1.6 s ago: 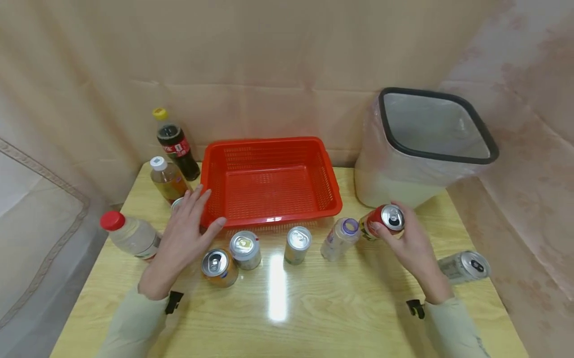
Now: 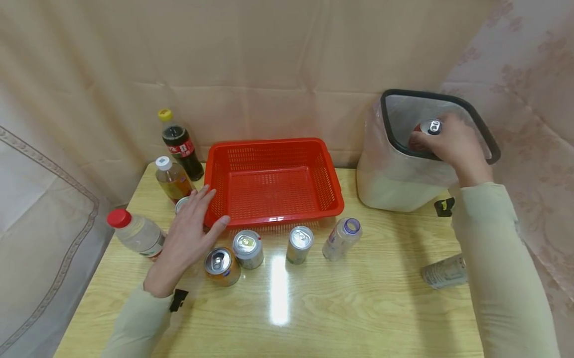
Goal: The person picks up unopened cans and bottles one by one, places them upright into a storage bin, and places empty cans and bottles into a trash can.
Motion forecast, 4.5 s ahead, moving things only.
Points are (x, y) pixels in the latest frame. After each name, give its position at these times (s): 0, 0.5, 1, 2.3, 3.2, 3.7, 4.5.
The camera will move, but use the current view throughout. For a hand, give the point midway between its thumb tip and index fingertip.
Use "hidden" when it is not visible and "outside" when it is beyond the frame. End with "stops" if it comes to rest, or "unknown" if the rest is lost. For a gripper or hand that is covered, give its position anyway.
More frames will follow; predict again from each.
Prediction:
clear bottle with purple neck: (342, 239) (342, 239) (342, 239) (450, 193) (441, 124) (418, 136) hidden
left hand: (223, 204) (225, 206) (223, 203) (238, 211) (219, 214) (214, 213) (214, 215)
right hand: (424, 132) (457, 120) (411, 190) (454, 186) (449, 111) (425, 125) (367, 179)

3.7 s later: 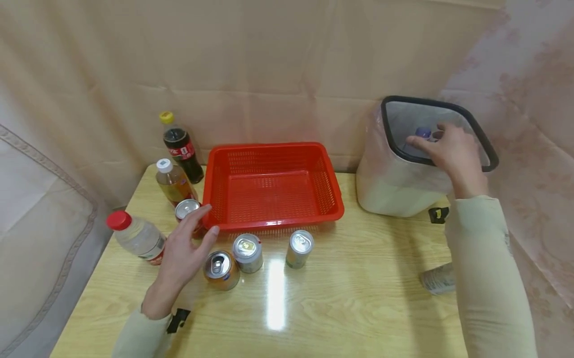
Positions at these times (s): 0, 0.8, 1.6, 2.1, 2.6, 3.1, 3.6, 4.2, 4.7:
water bottle with red cap: (140, 238) (140, 238) (140, 238) (140, 238) (146, 239) (144, 242) (122, 239) (129, 204) (208, 163)
left hand: (215, 216) (216, 218) (132, 208) (120, 205) (145, 212) (143, 217) (118, 212) (128, 175) (209, 137)
right hand: (425, 131) (368, 184) (331, 196) (330, 197) unknown

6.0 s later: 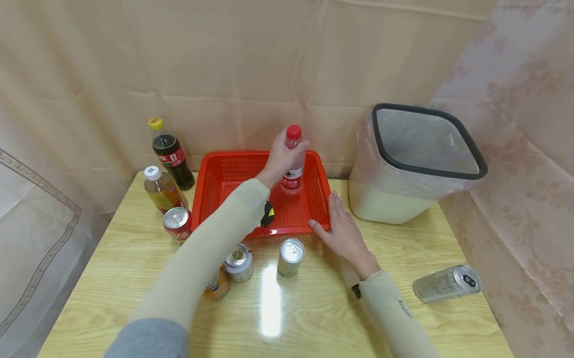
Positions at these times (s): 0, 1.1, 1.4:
left hand: (305, 137) (309, 147) (302, 138)

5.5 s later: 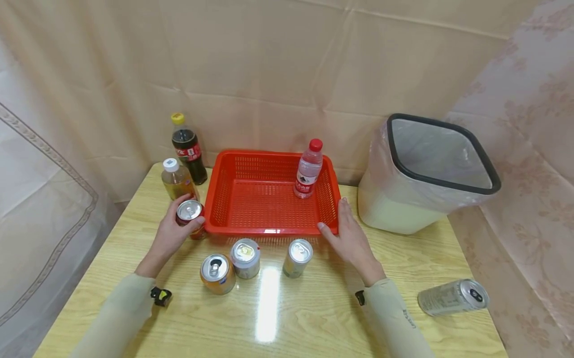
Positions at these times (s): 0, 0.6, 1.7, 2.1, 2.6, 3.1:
red cola can: (192, 218) (192, 217) (175, 212) (176, 205) (210, 185) (250, 173)
left hand: (198, 206) (199, 208) (177, 200) (178, 192) (215, 177) (257, 159)

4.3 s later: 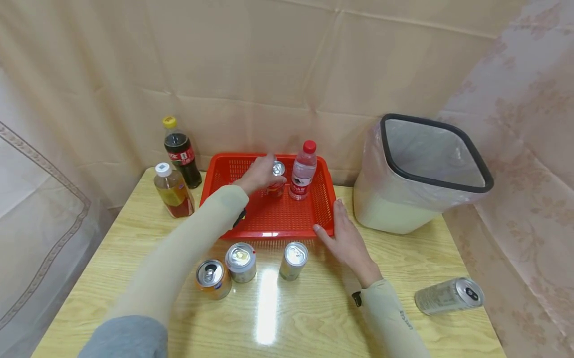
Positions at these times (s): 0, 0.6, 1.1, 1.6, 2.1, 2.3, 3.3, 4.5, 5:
left hand: (282, 169) (285, 172) (286, 174) (282, 170) (273, 165) (264, 166) (223, 170) (143, 183) (160, 177)

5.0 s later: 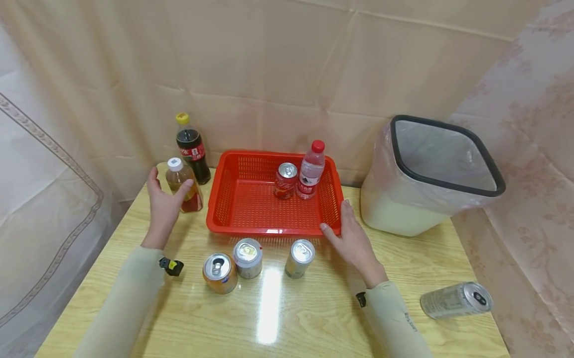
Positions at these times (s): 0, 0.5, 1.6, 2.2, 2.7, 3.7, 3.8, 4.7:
amber tea bottle with white cap: (184, 186) (184, 185) (183, 186) (180, 185) (178, 179) (203, 163) (209, 161) (255, 156)
left hand: (172, 172) (179, 169) (182, 171) (179, 169) (179, 165) (211, 149) (216, 147) (260, 142)

